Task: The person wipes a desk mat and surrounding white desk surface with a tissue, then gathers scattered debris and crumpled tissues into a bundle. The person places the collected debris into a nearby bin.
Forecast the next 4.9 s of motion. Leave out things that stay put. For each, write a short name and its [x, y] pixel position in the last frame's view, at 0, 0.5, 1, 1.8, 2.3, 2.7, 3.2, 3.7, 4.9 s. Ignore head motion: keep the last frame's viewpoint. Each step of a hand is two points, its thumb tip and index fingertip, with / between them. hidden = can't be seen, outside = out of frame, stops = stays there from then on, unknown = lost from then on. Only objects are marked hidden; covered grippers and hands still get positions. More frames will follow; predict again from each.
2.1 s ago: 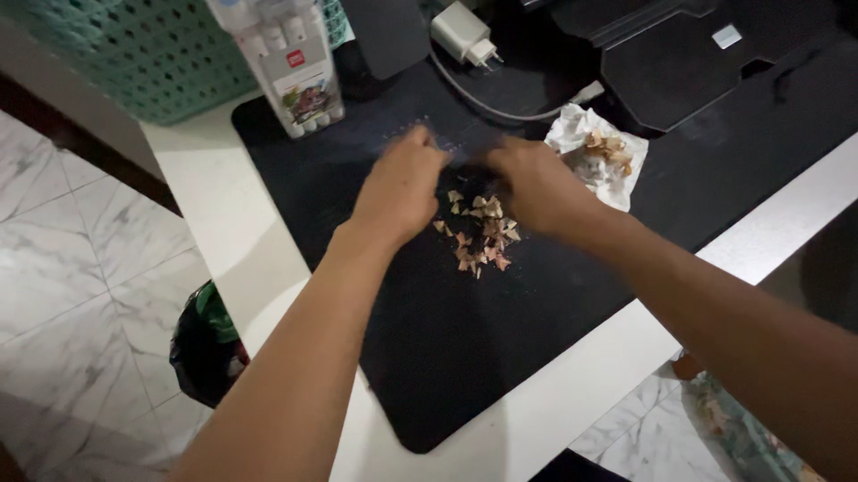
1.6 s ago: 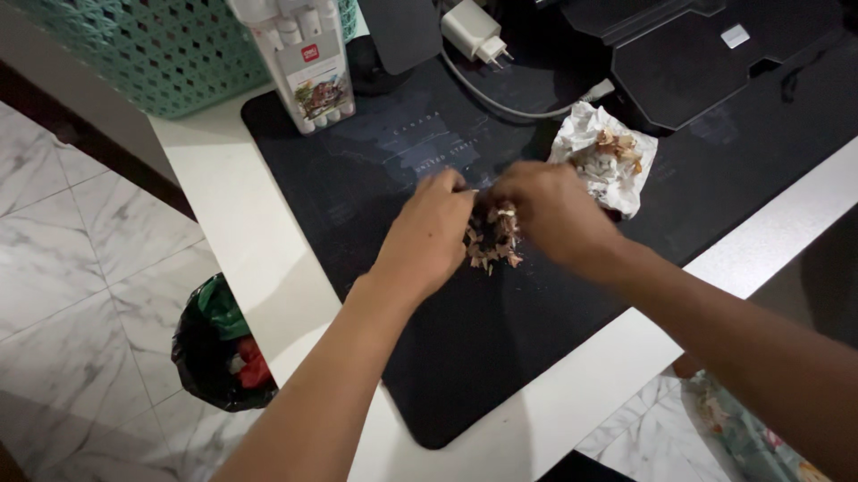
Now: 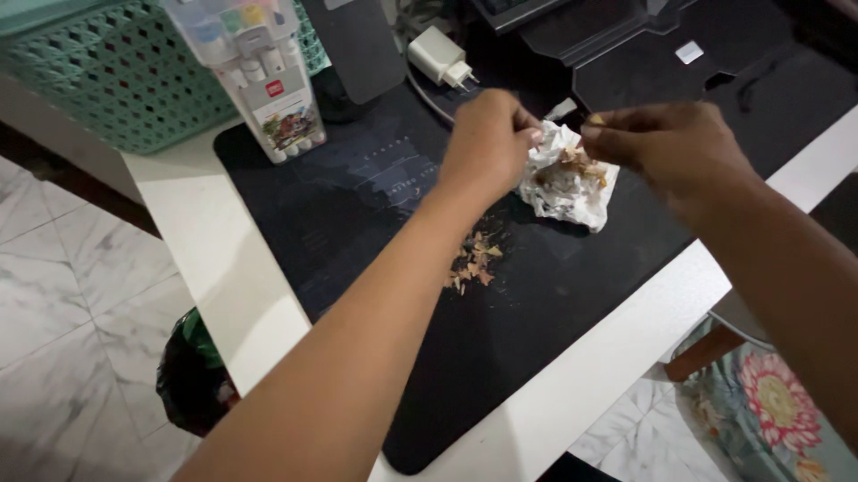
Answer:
pile of pencil shavings: [473, 260] [473, 260] [473, 260] [453, 258] [458, 261] [458, 263] [510, 182] [582, 157] [458, 265]
left hand: [538, 130]/[529, 132] [549, 128]/[548, 124] [524, 113]/[508, 112] [448, 296]/[431, 192] [430, 263]/[448, 244] [437, 263]/[446, 262] [503, 185]/[515, 167] [569, 132]/[579, 126] [421, 182]/[443, 163]
right hand: [595, 135]/[599, 127] [603, 142]/[595, 133] [597, 131]/[595, 117] [464, 288]/[444, 201] [479, 278]/[465, 256] [478, 274]/[465, 255] [533, 193]/[528, 180] [610, 147]/[618, 135] [569, 159]/[561, 153]

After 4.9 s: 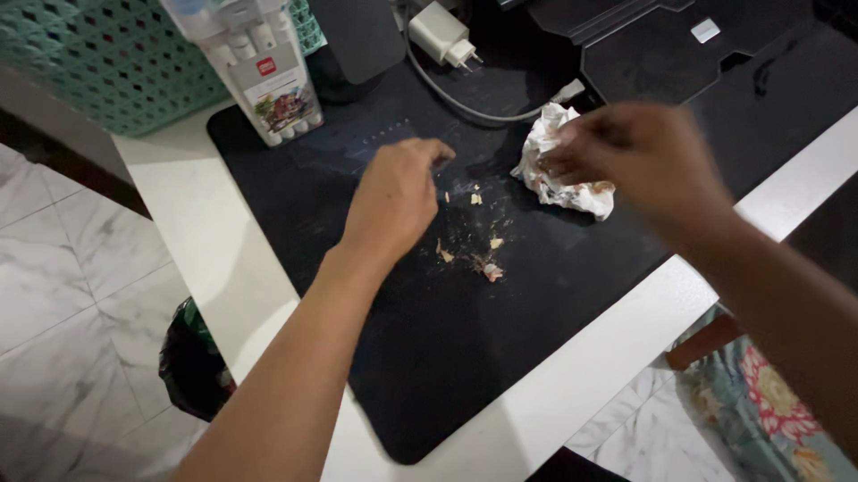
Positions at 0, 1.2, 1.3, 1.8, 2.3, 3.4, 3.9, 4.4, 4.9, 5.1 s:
left hand: [425, 170]/[447, 150] [434, 257]/[420, 254] [428, 252]/[419, 253] [476, 301]/[402, 246] [467, 269]/[411, 227] [447, 195]/[433, 157] [426, 244]/[446, 227] [429, 250]/[436, 202] [418, 209]/[436, 204] [422, 196]/[416, 183]
right hand: [578, 147]/[570, 140] [497, 263]/[527, 229] [487, 294]/[539, 235] [461, 309]/[508, 251] [482, 279]/[525, 220] [449, 209]/[453, 154] [472, 270]/[447, 218] [466, 246]/[459, 181] [464, 254]/[445, 212] [461, 243]/[450, 193]

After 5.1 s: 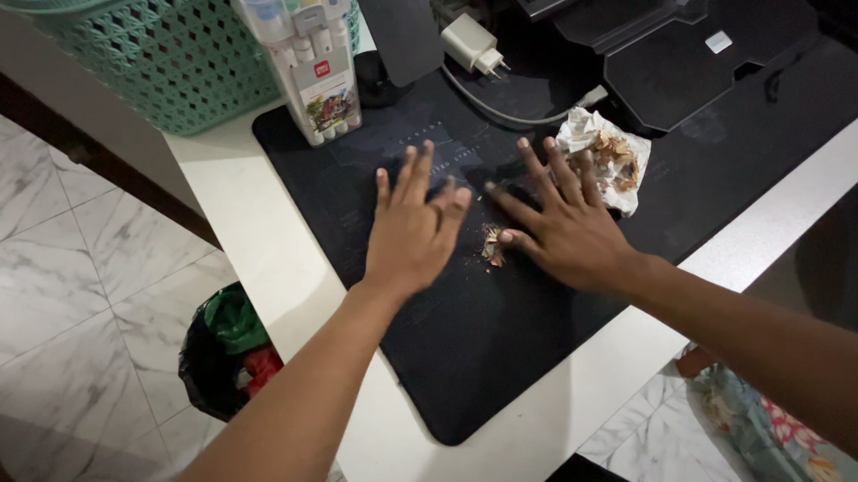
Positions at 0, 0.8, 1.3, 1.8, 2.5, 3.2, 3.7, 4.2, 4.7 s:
pile of pencil shavings: [492, 246] [492, 246] [492, 246] [492, 246] [486, 253] [492, 248] [495, 251] [502, 245] [524, 216]
left hand: [469, 191]/[454, 181] [497, 216]/[480, 186] [506, 204]/[479, 196] [473, 223]/[448, 188] [488, 239]/[482, 228] [440, 245]/[435, 226] [469, 251]/[470, 240] [473, 241]/[478, 242] [514, 213]/[516, 214]
right hand: [501, 238]/[487, 191] [517, 218]/[528, 181] [522, 236]/[531, 203] [528, 255]/[554, 210] [504, 264]/[502, 207] [501, 301]/[472, 248] [515, 258]/[504, 223] [504, 252]/[502, 237] [530, 225]/[524, 219]

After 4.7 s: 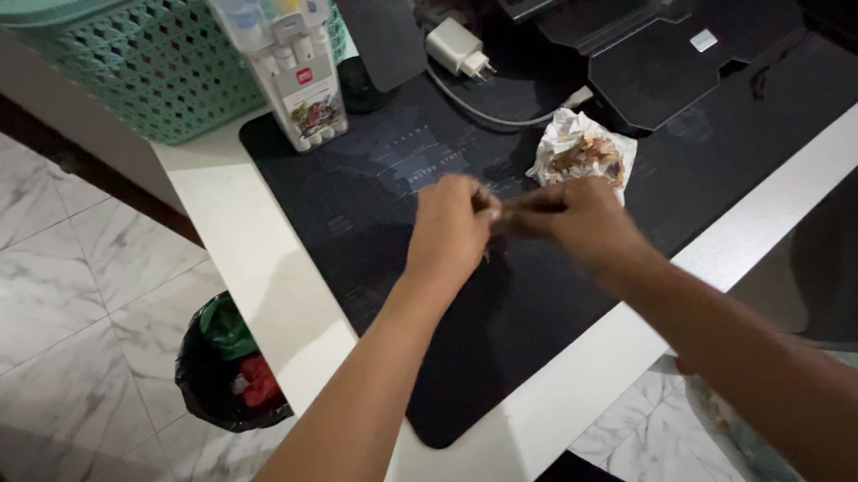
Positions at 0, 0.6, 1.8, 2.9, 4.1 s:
pile of pencil shavings: [499, 214] [601, 144] [595, 149] stops
left hand: [496, 211]/[498, 213] [594, 115]/[593, 113] [453, 162]/[450, 157] [416, 185]/[413, 174] [423, 180]/[419, 168]
right hand: [512, 223]/[507, 217] [619, 138]/[617, 129] [476, 234]/[459, 216] [501, 258]/[484, 245] [536, 192]/[535, 195]

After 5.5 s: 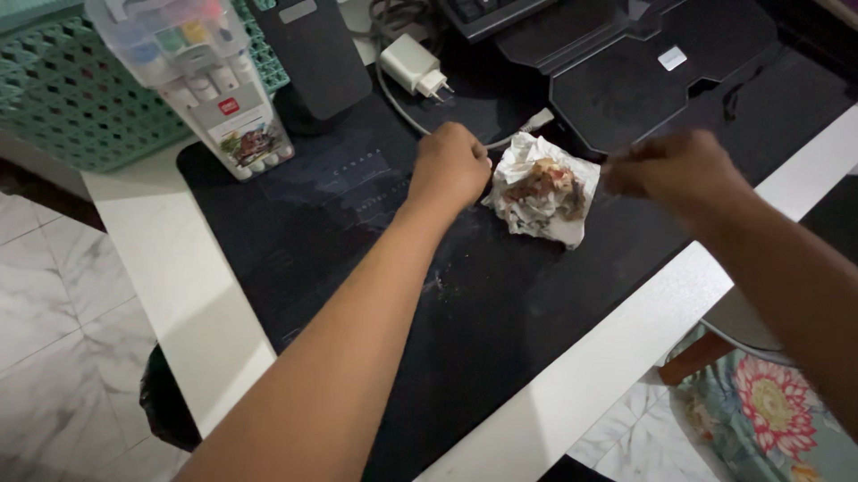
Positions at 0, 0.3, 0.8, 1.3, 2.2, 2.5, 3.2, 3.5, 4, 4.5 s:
crumpled white tissue: [543, 190] [549, 189] [551, 186] [524, 184] [474, 221] [476, 226] [472, 237] [479, 231] stops
pile of pencil shavings: [547, 183] [554, 183] [556, 177] [530, 180] [483, 211] [485, 220] [476, 227] [484, 218] [485, 215] [484, 199]
left hand: [486, 159]/[483, 159] [487, 166]/[474, 155] [497, 177]/[494, 176] [466, 134]/[476, 171] [456, 208]/[441, 199] [462, 218]/[433, 209] [466, 234]/[440, 229] [457, 223]/[461, 217] [464, 216]/[463, 215] [478, 217]/[471, 217]
right hand: [614, 171]/[619, 169] [607, 195]/[600, 196] [602, 186]/[590, 183] [585, 191]/[569, 178] [532, 192]/[518, 200] [522, 215]/[523, 209] [498, 225]/[525, 211] [511, 223]/[525, 204] [504, 209]/[521, 194] [500, 205]/[509, 186]

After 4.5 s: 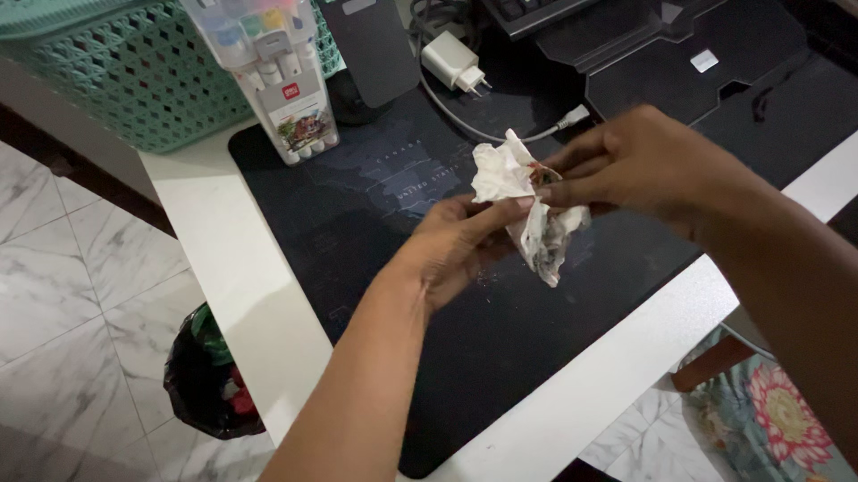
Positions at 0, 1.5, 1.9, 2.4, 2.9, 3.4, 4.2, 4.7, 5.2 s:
crumpled white tissue: [531, 205] [513, 195] [501, 172] [460, 197] [475, 243] [527, 224] [499, 257] [463, 288] [462, 286]
pile of pencil shavings: [542, 178] [514, 172] hidden hidden hidden [535, 223] [503, 258] [469, 292] [468, 287]
left hand: [523, 202]/[511, 205] [506, 182]/[497, 168] [467, 169]/[496, 140] [420, 207]/[436, 198] [466, 273]/[465, 253] [499, 242]/[508, 232] [451, 251]/[476, 251] [431, 289]/[441, 279] [434, 288]/[440, 277]
right hand: [544, 191]/[550, 175] [534, 201]/[528, 174] [522, 169]/[515, 149] [484, 195]/[463, 181] [505, 231]/[479, 231] [562, 228]/[533, 213] [531, 276]/[526, 246] [491, 300]/[497, 272] [477, 290]/[487, 277]

